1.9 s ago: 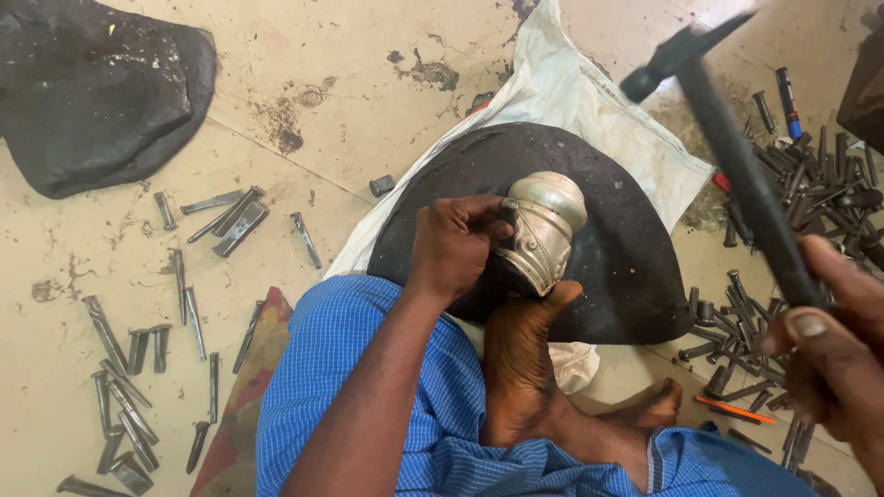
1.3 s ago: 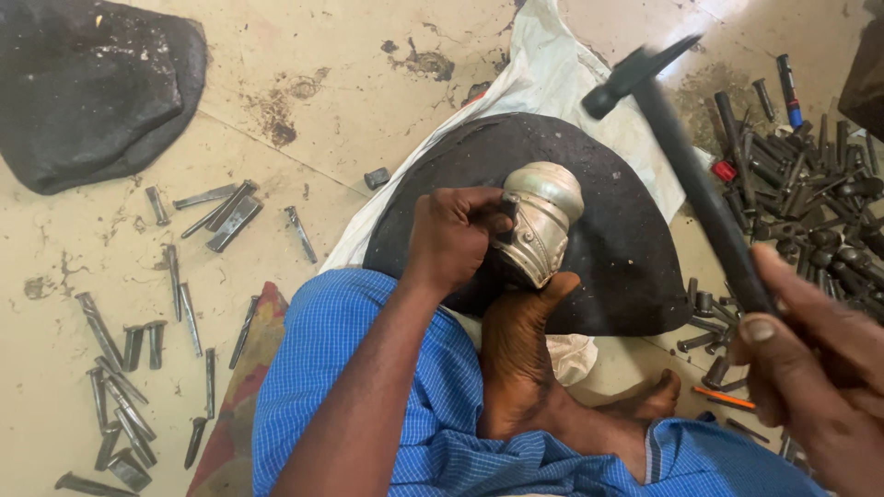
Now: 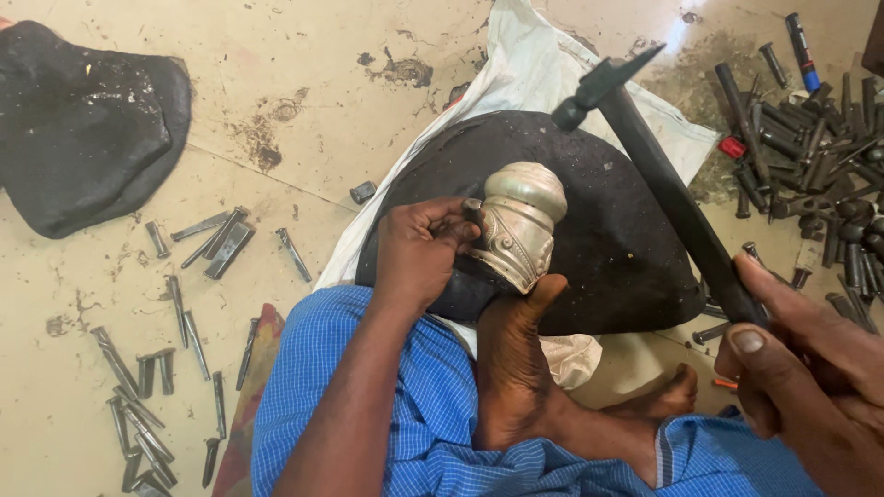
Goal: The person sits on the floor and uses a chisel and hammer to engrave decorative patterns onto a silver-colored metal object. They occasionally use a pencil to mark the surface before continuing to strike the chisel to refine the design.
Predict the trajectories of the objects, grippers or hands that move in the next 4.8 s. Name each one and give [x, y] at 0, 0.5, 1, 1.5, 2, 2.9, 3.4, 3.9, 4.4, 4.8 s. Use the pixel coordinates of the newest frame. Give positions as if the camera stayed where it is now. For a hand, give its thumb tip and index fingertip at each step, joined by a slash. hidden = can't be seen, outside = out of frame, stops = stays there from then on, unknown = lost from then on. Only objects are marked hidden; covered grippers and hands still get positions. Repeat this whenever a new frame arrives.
black-handled hammer: [660, 179] [554, 237] [668, 193] [854, 178] [684, 192] [687, 218] [584, 264] [698, 205] [555, 257] [703, 210]
small steel chisel: [472, 211] [472, 218] [483, 218] [482, 220] [483, 221] [487, 225] [488, 222] [475, 216] [477, 219] [492, 225]
right hand: [758, 338]/[766, 272] [694, 340]/[677, 271] [757, 347]/[761, 281] [739, 353]/[756, 293] [757, 366]/[766, 289] [742, 379]/[751, 305] [668, 375]/[672, 311] [759, 388]/[770, 318] [686, 375]/[685, 319] [754, 380]/[770, 302]

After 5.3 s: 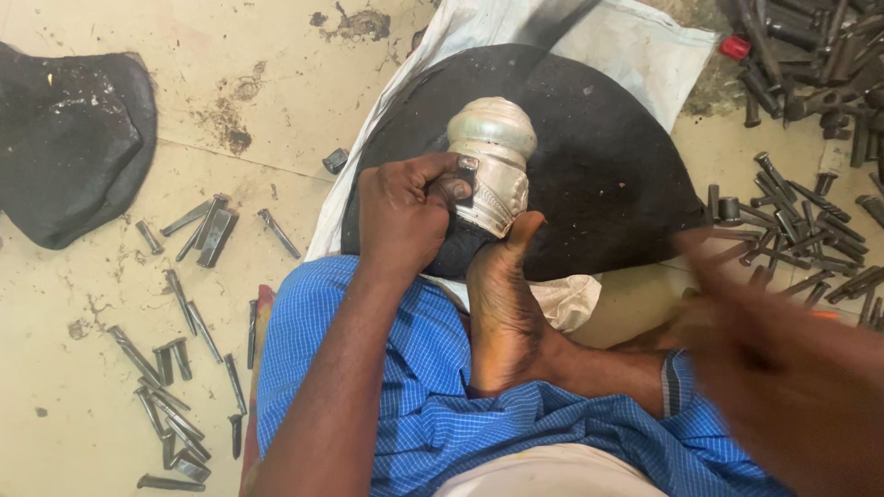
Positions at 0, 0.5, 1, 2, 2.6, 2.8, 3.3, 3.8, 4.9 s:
black-handled hammer: [693, 131] [696, 146] [750, 171] [856, 218] [679, 227] [691, 227] [723, 209] [585, 277] [612, 275]
small steel chisel: [466, 171] [468, 176] [475, 179] [481, 181] [485, 187] stops
left hand: [459, 182]/[463, 159] [463, 190]/[463, 165] [470, 191]/[472, 165] [469, 193]/[480, 166] [473, 198]/[483, 174] [474, 200]/[485, 175] [478, 199]/[483, 175] [476, 198]/[482, 173] [472, 192]/[481, 170]
right hand: [711, 309]/[705, 278] [753, 318]/[766, 241] [767, 351]/[782, 315] [761, 363]/[770, 322] [702, 376]/[724, 320] [709, 379]/[730, 324] [726, 390]/[750, 323] [641, 388]/[652, 339] [649, 372]/[665, 324]

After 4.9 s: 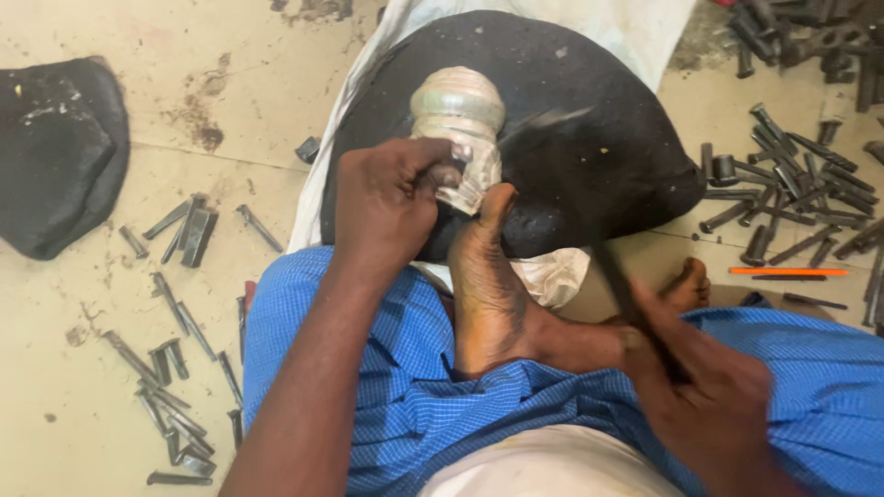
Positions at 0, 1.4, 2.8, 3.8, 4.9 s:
black-handled hammer: [594, 242] [558, 166] [561, 193] [671, 174] [664, 189]
small steel chisel: [459, 159] [427, 145] [440, 151] [443, 134] [464, 151]
left hand: [440, 166]/[447, 142] [427, 157]/[425, 134] [433, 165]/[435, 139] [440, 152]/[435, 132] [458, 170]/[455, 145]
right hand: [637, 340]/[650, 289] [670, 282]/[670, 224] [639, 315]/[643, 250] [681, 325]/[713, 254] [689, 325]/[705, 267]

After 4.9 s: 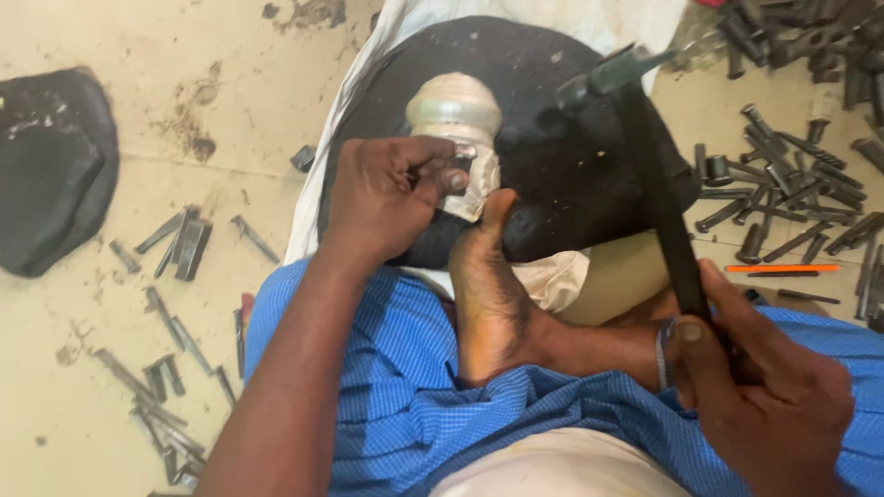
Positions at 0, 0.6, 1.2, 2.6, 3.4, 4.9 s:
black-handled hammer: [660, 193] [767, 169] [707, 163] [555, 43] [722, 150] [743, 142]
small steel chisel: [463, 159] [472, 168] [368, 104] [369, 186] [478, 178] [485, 169]
left hand: [457, 177]/[453, 153] [461, 183]/[465, 162] [380, 113]/[372, 101] [388, 204]/[377, 179] [494, 186]/[483, 171] [497, 182]/[483, 173]
right hand: [688, 326]/[702, 269] [724, 345]/[745, 284] [664, 296]/[671, 265] [558, 174]/[571, 145] [772, 306]/[762, 259] [807, 311]/[825, 251]

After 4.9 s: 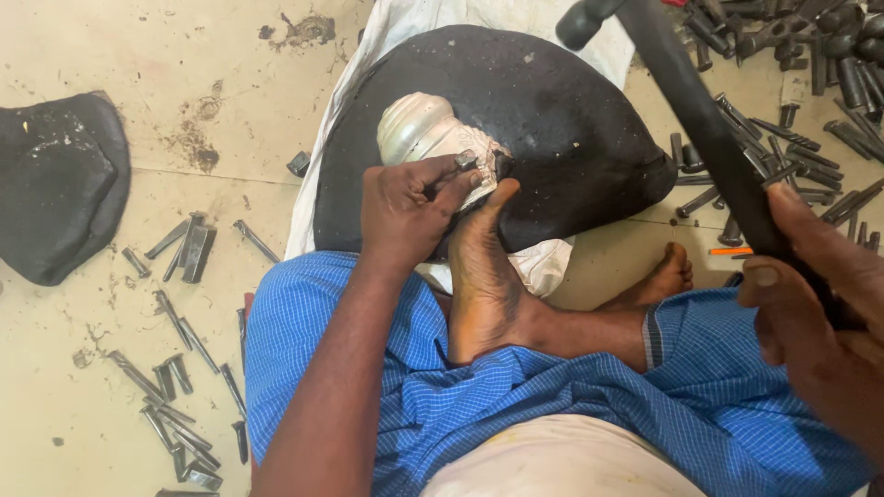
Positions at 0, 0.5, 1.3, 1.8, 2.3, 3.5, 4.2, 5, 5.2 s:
black-handled hammer: [704, 127] [578, 197] [707, 153] [712, 147] [718, 140] [767, 122] [771, 131] hidden hidden
small steel chisel: [463, 163] [470, 165] [471, 158] [475, 160] [473, 154] [483, 152] [488, 155] [493, 156] [496, 157]
left hand: [473, 174]/[461, 167] [479, 176]/[467, 173] [479, 170]/[466, 165] [482, 173]/[469, 172] [483, 166]/[467, 169] [489, 163]/[474, 160] [492, 169]/[475, 175] [497, 171]/[482, 174] [499, 171]/[487, 171]
right hand: [776, 284]/[790, 226] [698, 305]/[699, 255] [751, 295]/[775, 225] [798, 291]/[803, 261] [754, 286]/[777, 218] [781, 272]/[796, 215] [783, 255]/[804, 193] [822, 306]/[833, 268] [730, 301]/[740, 252]

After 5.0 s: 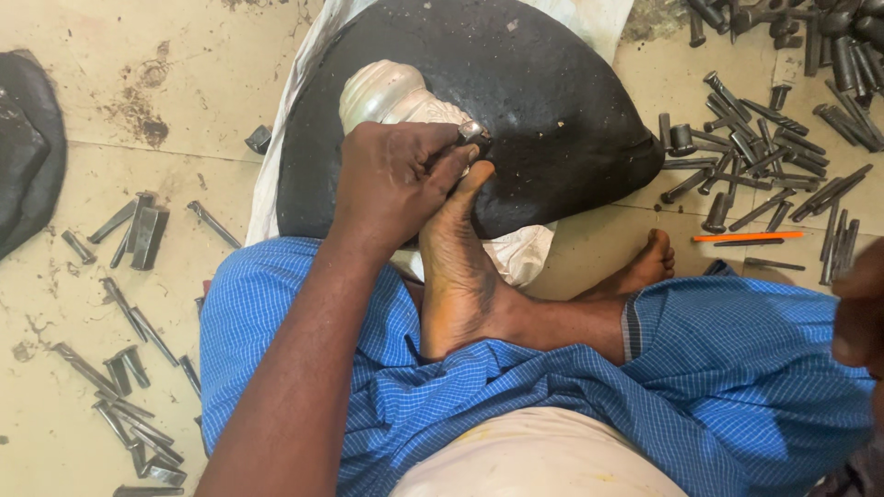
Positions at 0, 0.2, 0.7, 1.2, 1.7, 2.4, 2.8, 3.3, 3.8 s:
black-handled hammer: hidden hidden hidden [601, 192] [605, 173] [575, 175] [612, 133] [786, 65] [563, 149]
small steel chisel: [467, 134] [469, 135] [471, 135] [472, 137] [468, 137] [454, 142] [448, 143] [440, 145] [437, 146]
left hand: [470, 150]/[454, 153] [473, 151]/[459, 150] [477, 149]/[467, 139] [476, 151]/[467, 143] [468, 154]/[465, 146] [459, 157]/[453, 146] [456, 157]/[448, 149] [449, 159]/[445, 147] [446, 160]/[440, 142]
right hand: [801, 297]/[814, 258] [711, 294]/[723, 242] [708, 297]/[704, 265] [672, 299]/[675, 247] [678, 277]/[685, 225] [678, 274]/[684, 228] [707, 264]/[706, 217] [754, 267]/[750, 223] [694, 278]/[681, 211]

